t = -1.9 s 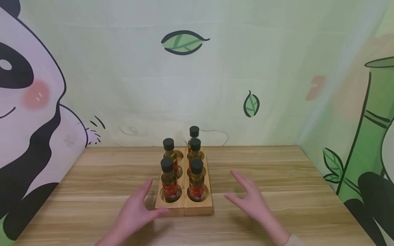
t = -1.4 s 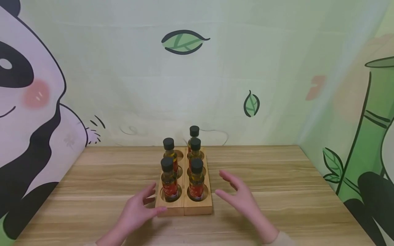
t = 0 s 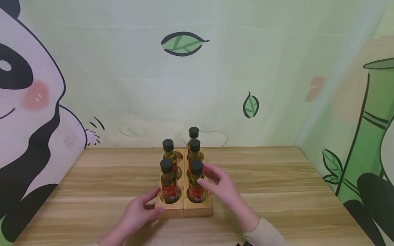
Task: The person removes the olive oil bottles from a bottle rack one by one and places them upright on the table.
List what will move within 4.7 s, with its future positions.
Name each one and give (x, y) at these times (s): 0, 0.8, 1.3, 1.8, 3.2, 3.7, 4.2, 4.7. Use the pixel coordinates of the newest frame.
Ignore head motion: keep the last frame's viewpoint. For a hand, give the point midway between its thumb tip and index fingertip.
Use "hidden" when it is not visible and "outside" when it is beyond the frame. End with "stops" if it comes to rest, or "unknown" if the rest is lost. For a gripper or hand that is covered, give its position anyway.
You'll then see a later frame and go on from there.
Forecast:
olive oil bottle with red label: (196, 184) (195, 184) (197, 183) (204, 175) (247, 169) (247, 167) (250, 162) (252, 161)
right hand: (197, 168) (193, 165) (196, 164) (205, 156) (243, 150) (245, 146) (248, 143) (250, 142)

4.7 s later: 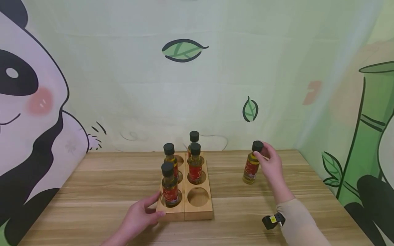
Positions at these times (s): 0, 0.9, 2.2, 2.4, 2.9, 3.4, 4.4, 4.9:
right hand: (250, 145) (253, 149) (242, 165) (238, 167) (223, 167) (212, 165) (200, 152) (197, 148)

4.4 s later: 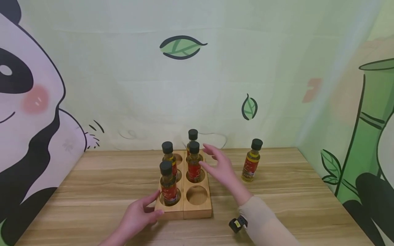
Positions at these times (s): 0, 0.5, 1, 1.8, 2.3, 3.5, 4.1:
olive oil bottle with red label: (194, 163) (194, 163) (194, 163) (195, 164) (197, 160) (219, 164) (233, 172)
right hand: (199, 151) (196, 146) (193, 145) (193, 146) (197, 141) (219, 142) (232, 150)

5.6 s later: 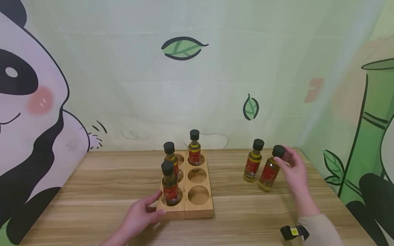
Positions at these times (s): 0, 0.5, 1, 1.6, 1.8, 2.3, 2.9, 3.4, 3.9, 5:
olive oil bottle with red label: (271, 170) (269, 165) stops
right hand: (269, 149) (267, 145) (264, 143) (264, 143) (264, 143) (265, 146) (268, 153) (266, 158) (256, 164) (222, 165)

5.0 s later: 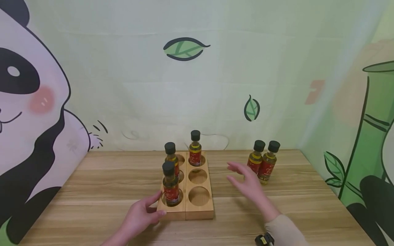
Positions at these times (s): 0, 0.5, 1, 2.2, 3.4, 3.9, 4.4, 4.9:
olive oil bottle with red label: (195, 150) (195, 150) (195, 150) (195, 150) (196, 151) (199, 149) (200, 145) (206, 148)
right hand: (223, 166) (213, 158) (207, 150) (198, 135) (193, 135) (197, 133) (200, 130) (206, 131)

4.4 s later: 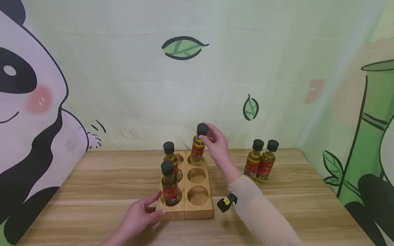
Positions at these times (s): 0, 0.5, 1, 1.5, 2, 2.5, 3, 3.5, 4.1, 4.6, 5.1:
olive oil bottle with red label: (199, 145) (205, 147) (216, 156) (228, 162) (241, 169) (250, 172) (255, 174) stops
right hand: (199, 129) (205, 130) (215, 137) (227, 142) (239, 147) (248, 150) (252, 152) (254, 151) (255, 151) (259, 152) (262, 152)

